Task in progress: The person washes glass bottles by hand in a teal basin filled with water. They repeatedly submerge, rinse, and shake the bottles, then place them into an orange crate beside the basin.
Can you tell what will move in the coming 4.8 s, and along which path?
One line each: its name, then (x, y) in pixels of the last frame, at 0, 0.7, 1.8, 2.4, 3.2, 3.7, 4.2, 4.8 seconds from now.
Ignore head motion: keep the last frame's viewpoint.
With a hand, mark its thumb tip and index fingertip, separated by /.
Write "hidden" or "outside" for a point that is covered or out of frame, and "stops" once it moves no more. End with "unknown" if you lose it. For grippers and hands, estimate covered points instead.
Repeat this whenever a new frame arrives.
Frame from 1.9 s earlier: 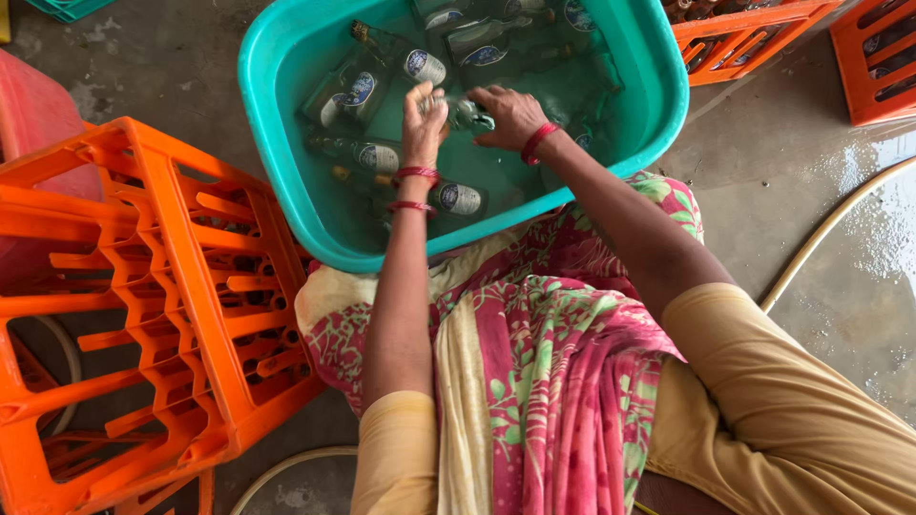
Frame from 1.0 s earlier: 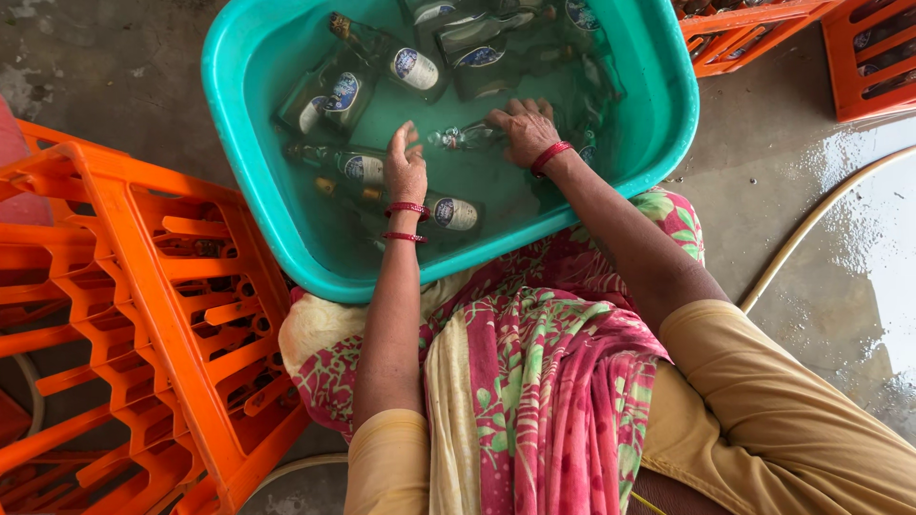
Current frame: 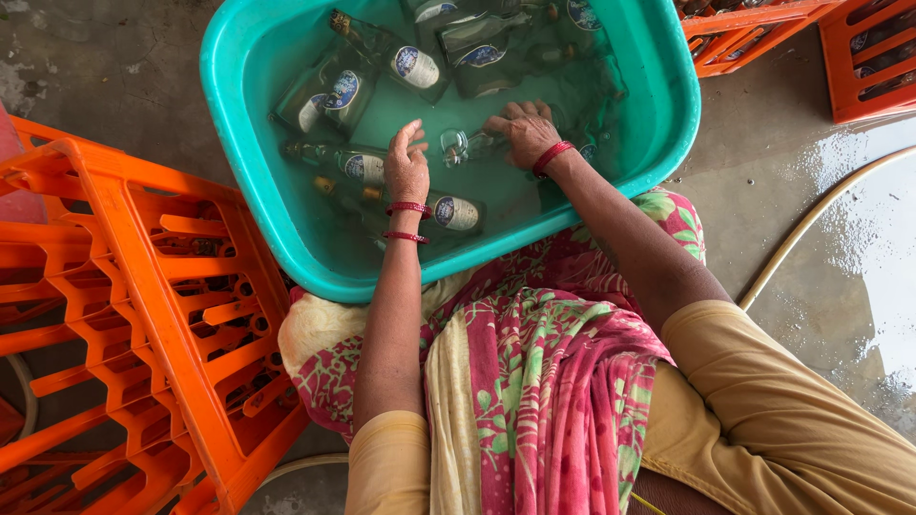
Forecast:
clear glass bottle with blue and white label: (494, 140) (480, 143) (487, 125) (492, 132) (646, 207) (728, 247) (734, 224) (760, 194)
left hand: (415, 153)/(418, 123) (409, 151)/(414, 132) (404, 200)/(410, 181) (412, 193)/(420, 180) (402, 190)/(407, 183) (402, 181)/(413, 172) (393, 183)/(407, 175) (386, 183)/(401, 174)
right hand: (512, 154)/(486, 128) (499, 157)/(480, 138) (494, 135)/(478, 119) (493, 129)/(479, 118) unknown

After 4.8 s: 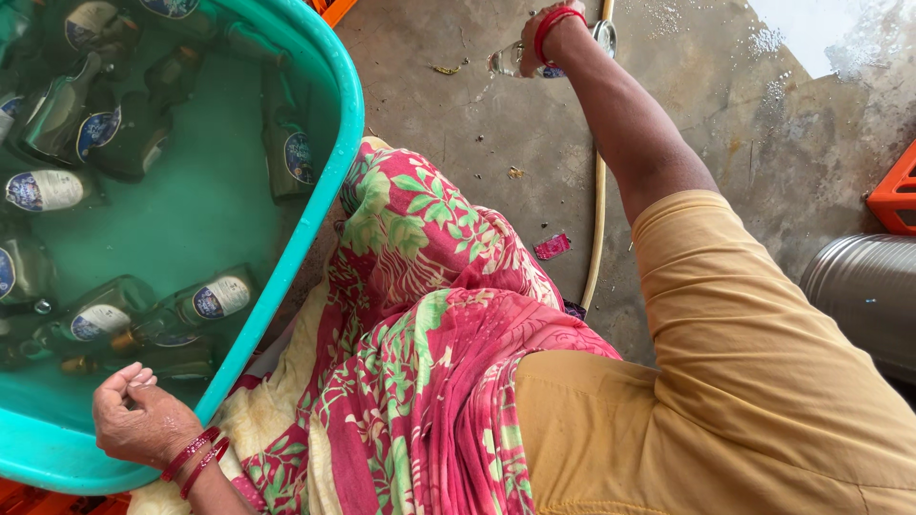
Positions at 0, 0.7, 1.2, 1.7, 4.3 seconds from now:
clear glass bottle with blue and white label: (551, 54) (540, 25) (514, 40) (453, 78) hidden
left hand: (135, 394)/(142, 374) (141, 393)/(149, 374) (198, 247)/(168, 219) (504, 83)/(444, 46) (241, 310)/(248, 301)
right hand: (529, 78)/(544, 51) (538, 47)/(532, 11) (549, 16)/outside unknown

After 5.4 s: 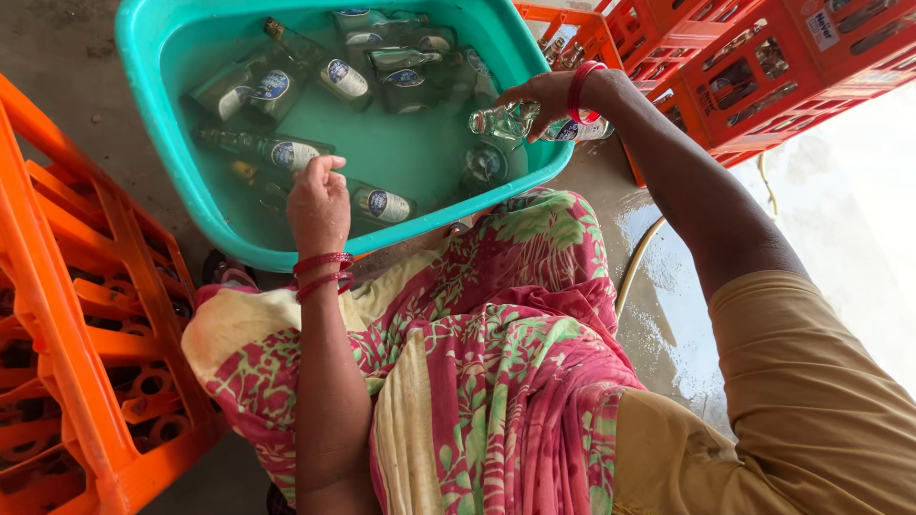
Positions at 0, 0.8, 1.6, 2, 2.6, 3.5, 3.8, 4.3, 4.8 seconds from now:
clear glass bottle with blue and white label: (541, 123) (478, 96) (390, 93) (437, 85) (505, 98) (520, 87) (523, 84) (519, 82) (495, 110)
left hand: (335, 175)/(336, 162) (433, 172)/(408, 124) (447, 164)/(382, 128) (432, 181)/(424, 134) (428, 194)/(436, 180) (431, 195)/(438, 181) (432, 196)/(438, 183) (434, 194)/(439, 176) (424, 147)/(421, 125)
right hand: (532, 142)/(494, 101) (476, 105)/(440, 38) (373, 91)/(380, 37) (418, 86)/(406, 38) (489, 106)/(475, 66) (502, 94)/(488, 59) (502, 96)/(478, 77) (502, 99)/(483, 59) (478, 129)/(458, 94)

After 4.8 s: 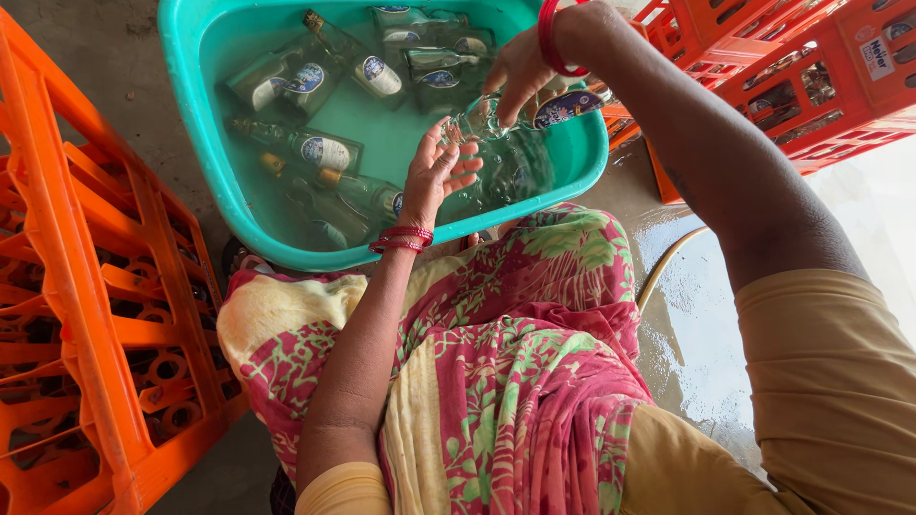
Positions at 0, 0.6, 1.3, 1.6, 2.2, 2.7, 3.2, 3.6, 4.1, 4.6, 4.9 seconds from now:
clear glass bottle with blue and white label: (527, 112) (498, 122) (368, 152) (382, 148) (418, 122) (440, 134) (435, 144) (420, 156) (434, 147) (427, 157) (448, 154)
left hand: (452, 142)/(450, 120) (433, 127)/(417, 105) (331, 150)/(311, 150) (353, 139)/(334, 128) (370, 117)/(347, 88) (397, 145)/(373, 111) (390, 156)/(367, 120) (391, 152)/(362, 118) (395, 153)/(371, 132) (384, 168)/(357, 126) (339, 168)/(309, 140)
right hand: (508, 129)/(490, 93) (476, 127)/(464, 121) (452, 115)/(442, 119) (387, 169)/(370, 128) (470, 124)/(455, 107) (502, 126)/(478, 109) (484, 147)/(473, 125) (473, 177)/(451, 140) (475, 177)/(468, 114) (429, 186)/(424, 140) (459, 166)/(441, 141)

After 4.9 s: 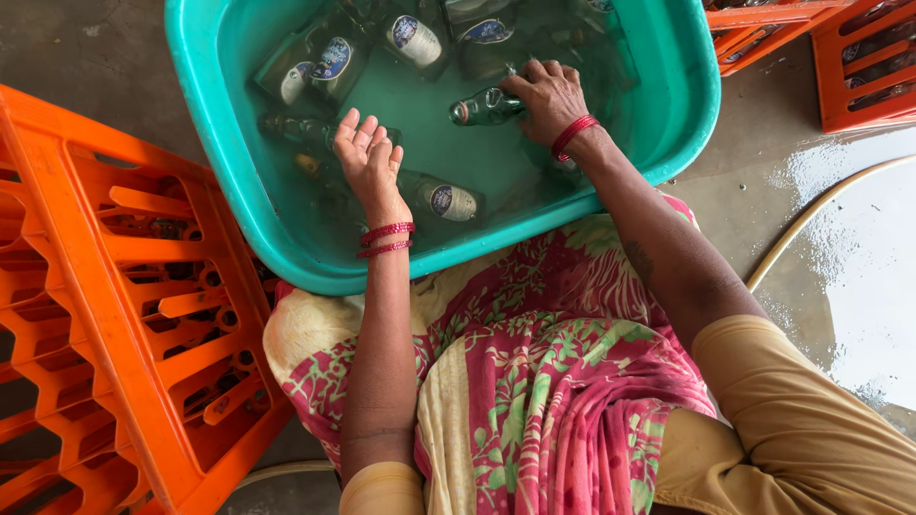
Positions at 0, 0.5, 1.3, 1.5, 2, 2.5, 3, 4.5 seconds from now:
clear glass bottle with blue and white label: (512, 102) (521, 104) (520, 109) (515, 111) (517, 117) (514, 124) outside (640, 2)
left hand: (383, 142)/(352, 112) (383, 139)/(356, 114) (386, 139)/(362, 115) (385, 139)/(362, 115) (385, 139)/(362, 116) (385, 140)/(365, 115) (383, 138)/(362, 118) (389, 126)/(379, 94)
right hand: (526, 116)/(503, 87) (535, 120)/(510, 89) (534, 126)/(508, 93) (534, 127)/(507, 95) (539, 129)/(508, 102) (520, 132)/(494, 110) outside (647, 21)/outside

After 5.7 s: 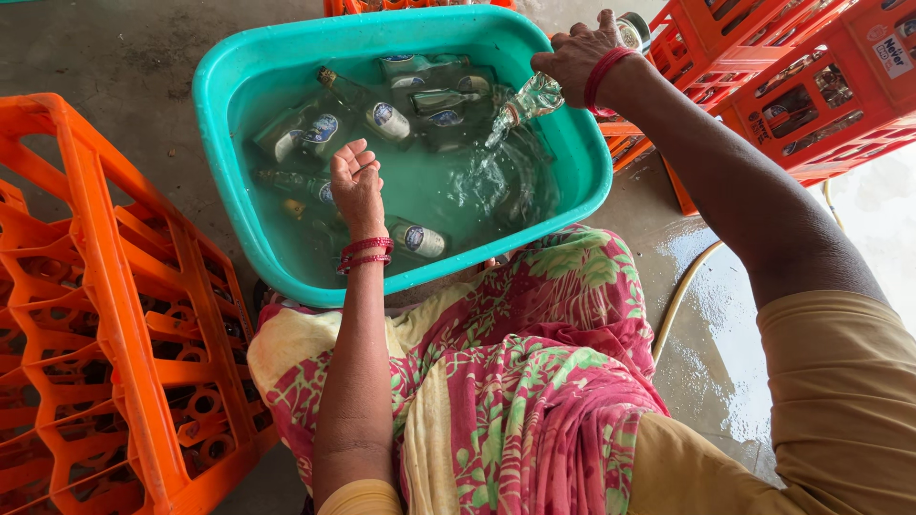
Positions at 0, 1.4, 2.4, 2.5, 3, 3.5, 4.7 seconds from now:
clear glass bottle with blue and white label: (570, 76) (496, 106) (523, 121) (526, 122) (535, 123) (536, 124) (508, 130)
left hand: (371, 168)/(364, 144) (455, 191)/(443, 135) (427, 178)/(413, 151) (425, 179)/(410, 150) (426, 180)/(409, 151) (424, 181)/(409, 152) (421, 155)/(452, 156)
right hand: (580, 86)/(542, 70) (507, 116)/(476, 83) (513, 142)/(492, 97) (519, 141)/(499, 98) (527, 143)/(506, 96) (528, 145)/(508, 106) (501, 149)/(488, 117)

